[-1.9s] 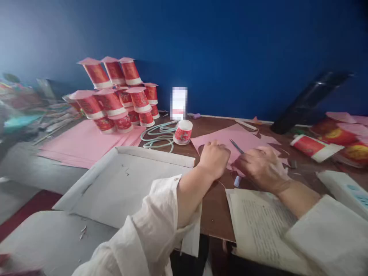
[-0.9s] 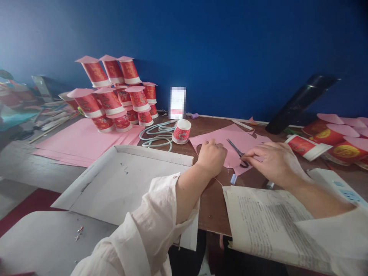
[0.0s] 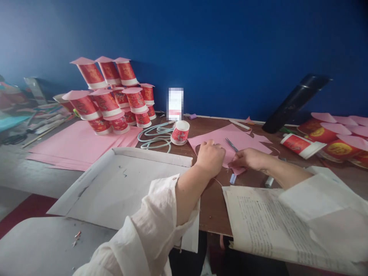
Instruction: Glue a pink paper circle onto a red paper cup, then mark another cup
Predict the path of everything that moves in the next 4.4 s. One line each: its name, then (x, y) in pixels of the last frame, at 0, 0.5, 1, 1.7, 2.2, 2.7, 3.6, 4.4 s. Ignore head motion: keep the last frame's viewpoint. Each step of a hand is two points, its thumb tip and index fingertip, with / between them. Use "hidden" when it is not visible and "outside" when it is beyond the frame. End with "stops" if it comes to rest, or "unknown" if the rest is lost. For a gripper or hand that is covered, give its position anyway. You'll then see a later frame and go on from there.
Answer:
pink paper circle: (229, 157) (229, 157) (229, 157) (229, 157) (229, 157) (229, 157) (229, 159) (245, 147)
left hand: (219, 156)/(220, 158) (220, 156)/(220, 158) (220, 156)/(220, 157) (221, 155)/(220, 157) (220, 150)/(223, 151) (206, 137)/(203, 127) (225, 140)/(220, 124) (231, 142)/(229, 152)
right hand: (224, 165)/(236, 165) (224, 165)/(237, 165) (225, 163)/(237, 162) (225, 159)/(233, 164) (240, 140)/(240, 146) (238, 150)/(237, 153) (232, 157)/(234, 148) (253, 140)/(245, 142)

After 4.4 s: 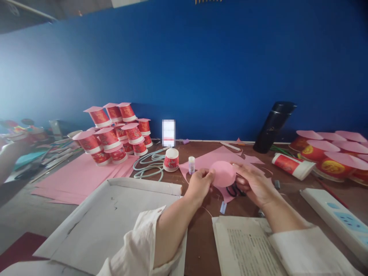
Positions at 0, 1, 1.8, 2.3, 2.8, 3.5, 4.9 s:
pink paper circle: (223, 174) (219, 166) stops
left hand: (215, 168)/(214, 178) (218, 170)/(213, 177) (220, 172)/(214, 178) (217, 174)/(213, 179) (217, 175)/(215, 180) (216, 175)/(215, 180) (220, 176)/(212, 172)
right hand: (233, 166)/(229, 166) (223, 170)/(228, 178) (222, 171)/(224, 178) (222, 171)/(224, 178) (221, 171)/(227, 179) (220, 171)/(226, 178) (222, 170)/(225, 181)

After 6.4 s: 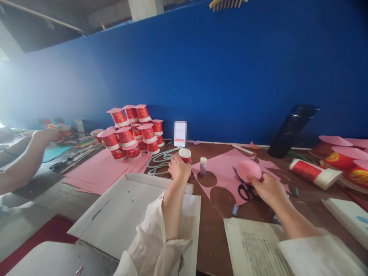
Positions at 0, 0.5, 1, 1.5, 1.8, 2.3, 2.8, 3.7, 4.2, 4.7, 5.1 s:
red paper cup: (184, 158) (237, 176) (230, 178) (230, 178) (231, 178) (230, 178) (229, 177) (229, 177) (228, 184) stops
white glue stick: (203, 166) (203, 166) (203, 166) (203, 166) (203, 166) (203, 166) (203, 166) (203, 166) (204, 163) (234, 174) (237, 177)
left hand: (189, 160)/(178, 153) (244, 187)/(233, 166) (237, 188)/(226, 174) (236, 189)/(225, 174) (237, 189)/(225, 175) (237, 189)/(225, 175) (236, 187)/(224, 174) (240, 189)/(225, 169) (210, 166)/(201, 160) (234, 176)/(232, 167) (234, 178)/(236, 170)
right hand: (249, 174)/(255, 181) (251, 175)/(254, 181) (248, 169)/(249, 167) (247, 171)/(245, 171) (244, 173)/(241, 171) (245, 175)/(243, 173) (246, 174)/(246, 174) (242, 176)/(236, 171) (257, 168)/(251, 164) (253, 177)/(244, 167) (247, 181)/(238, 172)

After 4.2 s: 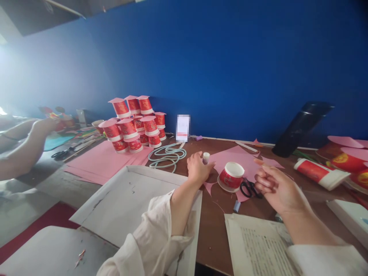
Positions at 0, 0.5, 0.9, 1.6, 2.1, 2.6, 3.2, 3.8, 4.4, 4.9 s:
white glue stick: (206, 159) (239, 170) (241, 173) (243, 176) (241, 173) (217, 161) (224, 167) (225, 168) (225, 169) (224, 166)
left hand: (212, 162)/(203, 155) (239, 173)/(237, 163) (239, 175)/(240, 167) (239, 176)/(241, 166) (237, 175)/(239, 166) (219, 167)/(221, 162) (228, 173)/(227, 163) (226, 175)/(230, 164) (226, 175)/(230, 163) (225, 172)/(228, 161)
right hand: (262, 166)/(256, 161) (258, 174)/(249, 164) (252, 178)/(242, 168) (249, 175)/(245, 172) (255, 172)/(243, 169) (247, 174)/(245, 162) (243, 175)/(237, 165) (243, 176)/(239, 167) (241, 176)/(236, 168) (252, 168)/(252, 160)

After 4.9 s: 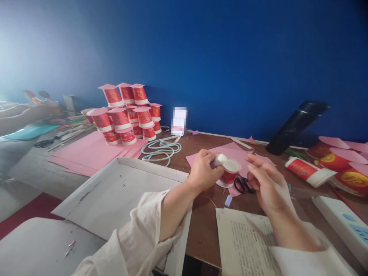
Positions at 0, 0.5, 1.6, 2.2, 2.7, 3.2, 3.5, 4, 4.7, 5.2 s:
white glue stick: (219, 161) (222, 159) (232, 153) (233, 157) (234, 158) (233, 158) (233, 159) (233, 158) (225, 154) (225, 155)
left hand: (219, 167)/(223, 156) (223, 161)/(224, 147) (233, 156)/(230, 148) (228, 156)/(233, 150) (229, 156)/(235, 151) (232, 157)/(234, 152) (230, 158)/(235, 152) (231, 158)/(234, 152) (220, 157)/(222, 148) (221, 158)/(223, 150)
right hand: (247, 164)/(247, 156) (242, 155)/(237, 153) (243, 159)/(239, 146) (240, 157)/(236, 154) (238, 156)/(237, 156) (243, 158)/(236, 154) (239, 157)/(236, 155) (238, 157)/(235, 155) (238, 175)/(238, 173) (240, 172)/(241, 171)

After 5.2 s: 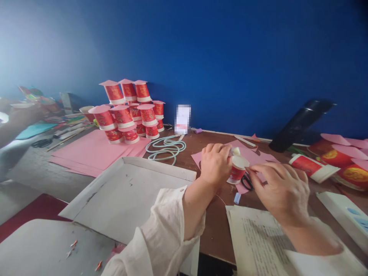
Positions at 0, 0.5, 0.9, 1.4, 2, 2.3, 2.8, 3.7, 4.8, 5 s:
pink paper circle: hidden hidden hidden hidden (254, 160) (254, 160) (254, 160) (246, 152) (239, 146) (240, 146)
white glue stick: (234, 153) (234, 156) (234, 155) (231, 154) (213, 150) (203, 143) (201, 145) (206, 145) stops
left hand: (230, 156)/(232, 148) (232, 161)/(233, 156) (231, 162)/(232, 160) (231, 161)/(232, 156) (215, 153)/(213, 147) (204, 147)/(201, 141) (202, 150)/(196, 138) (233, 146)/(230, 144) (229, 144)/(227, 140) (231, 145)/(228, 141)
right hand: (250, 170)/(251, 169) (247, 167)/(248, 170) (250, 166)/(248, 174) (249, 163)/(251, 159) (272, 162)/(271, 158) (269, 163)/(268, 161) (247, 161)/(250, 157) (267, 160)/(263, 157) (239, 169)/(247, 149) (239, 167)/(243, 151)

